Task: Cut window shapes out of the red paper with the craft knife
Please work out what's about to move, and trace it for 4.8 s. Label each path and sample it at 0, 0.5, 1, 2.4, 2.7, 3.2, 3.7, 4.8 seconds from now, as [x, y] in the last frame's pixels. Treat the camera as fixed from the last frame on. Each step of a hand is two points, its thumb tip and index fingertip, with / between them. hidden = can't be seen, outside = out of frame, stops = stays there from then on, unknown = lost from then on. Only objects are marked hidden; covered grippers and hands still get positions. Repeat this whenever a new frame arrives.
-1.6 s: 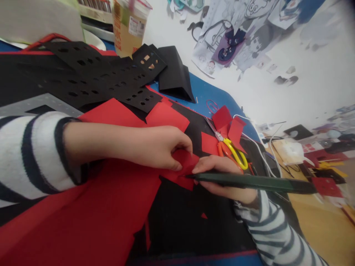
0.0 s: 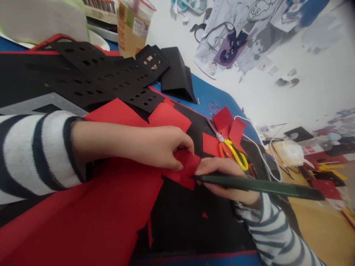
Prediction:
dark green craft knife: [257, 185] [257, 183] [258, 186] [288, 181] [278, 171] [258, 179] stops
red paper box template with window: [138, 171] [138, 171] [138, 171] [156, 184] [147, 180] [144, 186] stops
left hand: [181, 164]/[187, 163] [180, 165]/[187, 163] [181, 165]/[186, 163] [171, 177]/[185, 187] [176, 164]/[183, 168] [182, 166]/[186, 167] [182, 165]/[187, 167] [183, 165]/[183, 166]
right hand: [204, 182]/[199, 179] [203, 183]/[198, 178] [204, 185]/[197, 178] [233, 165]/[223, 151] [225, 154]/[219, 148] [204, 179]/[193, 179] [206, 181]/[192, 178] [204, 183]/[193, 178]

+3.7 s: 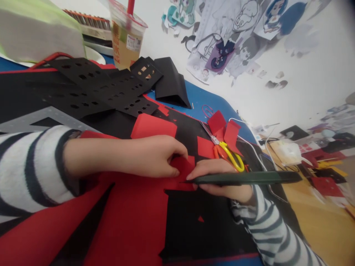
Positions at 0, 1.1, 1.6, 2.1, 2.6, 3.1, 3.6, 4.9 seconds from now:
dark green craft knife: [244, 179] [246, 181] [245, 180] [247, 180] [248, 179] [251, 184] [248, 182] [246, 183]

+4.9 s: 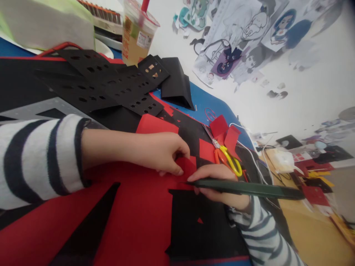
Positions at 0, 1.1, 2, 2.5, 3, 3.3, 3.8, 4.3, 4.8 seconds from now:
dark green craft knife: [247, 188] [247, 188] [250, 190] [248, 190] [247, 191] [246, 180] [254, 175] [212, 167] [211, 151]
red paper box template with window: [145, 191] [146, 191] [146, 190] [146, 190] [147, 189] [146, 189] [148, 166] [151, 169] [153, 152]
small red paper cutout: [185, 167] [185, 169] [186, 168] [186, 169] [185, 169] [181, 169] [178, 112] hidden hidden
left hand: [180, 173]/[182, 174] [180, 173]/[181, 174] [180, 173]/[180, 174] [181, 173]/[181, 173] [179, 172]/[180, 171] [180, 172]/[180, 170] [178, 115]/[182, 108] [166, 164]/[170, 148] [155, 126]/[166, 111]
right hand: [197, 188]/[187, 184] [199, 188]/[187, 185] [200, 187]/[189, 184] [202, 190]/[189, 185] [212, 197]/[194, 192] [209, 193]/[198, 188] [223, 144]/[219, 130] [220, 149]/[213, 134] [222, 148]/[213, 139]

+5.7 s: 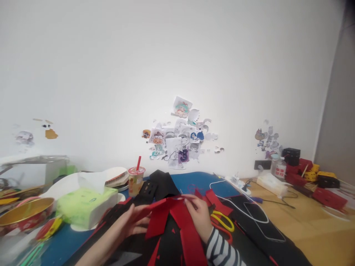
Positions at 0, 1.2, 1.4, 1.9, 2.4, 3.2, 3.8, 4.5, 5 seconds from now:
red paper box template with window: [173, 211] [164, 212] [165, 215] [167, 215] [171, 210] [164, 209] [165, 209] [165, 212] [163, 218]
left hand: [135, 201]/[154, 207] [160, 215]/[158, 202] [155, 211]/[160, 203] [157, 217]/[159, 210] [158, 214]/[157, 214] [153, 208]/[153, 200] [152, 213]/[154, 201] [151, 225]/[155, 201] [149, 215]/[154, 202]
right hand: [186, 200]/[179, 198] [170, 217]/[162, 208] [167, 225]/[160, 216] [172, 222]/[164, 219] [174, 219]/[164, 213] [175, 212]/[176, 203] [181, 208]/[186, 207] [178, 211]/[182, 207] [172, 226]/[169, 213]

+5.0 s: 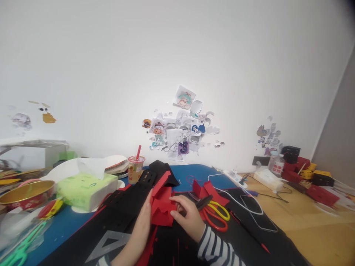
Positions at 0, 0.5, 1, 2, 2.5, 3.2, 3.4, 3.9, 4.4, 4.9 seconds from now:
dark green craft knife: [204, 202] [204, 202] [204, 202] [204, 202] [204, 202] [204, 202] [204, 202] [196, 209] [197, 203] [194, 201]
red paper box template with window: [162, 205] [167, 208] [164, 207] [165, 208] [167, 198] [168, 204] [167, 210] [157, 194] [157, 198] [158, 208]
left hand: [148, 201]/[153, 190] [156, 204]/[158, 191] [152, 200]/[156, 193] [156, 204]/[160, 193] [156, 203]/[154, 191] [156, 202]/[157, 190] [161, 210]/[157, 189] [148, 194]/[144, 181] [145, 195]/[144, 181] [149, 196]/[144, 183]
right hand: [170, 212]/[168, 200] [175, 203]/[173, 202] [176, 200]/[178, 198] [176, 198]/[176, 204] [180, 194]/[180, 201] [180, 196]/[181, 206] [179, 195]/[175, 200] [208, 201]/[211, 194] [199, 202]/[198, 195] [195, 199]/[192, 190]

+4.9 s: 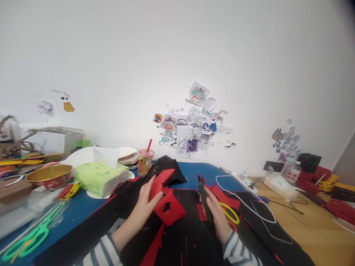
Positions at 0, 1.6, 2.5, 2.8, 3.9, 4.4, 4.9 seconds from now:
dark green craft knife: [205, 199] [194, 209] [194, 216] [194, 215] [194, 212] [194, 195] [204, 198]
red paper box template with window: [167, 202] [171, 227] [172, 233] [172, 234] [171, 226] [169, 215] [176, 220]
left hand: [159, 189]/[154, 176] [166, 193]/[164, 209] [168, 197]/[167, 211] [168, 197]/[169, 208] [166, 194]/[162, 209] [169, 195]/[166, 204] [175, 203]/[172, 215]
right hand: [205, 197]/[201, 188] [183, 207]/[181, 193] [181, 211]/[177, 201] [180, 215]/[175, 206] [189, 216]/[183, 207] [194, 196]/[193, 193] [182, 211]/[181, 217]

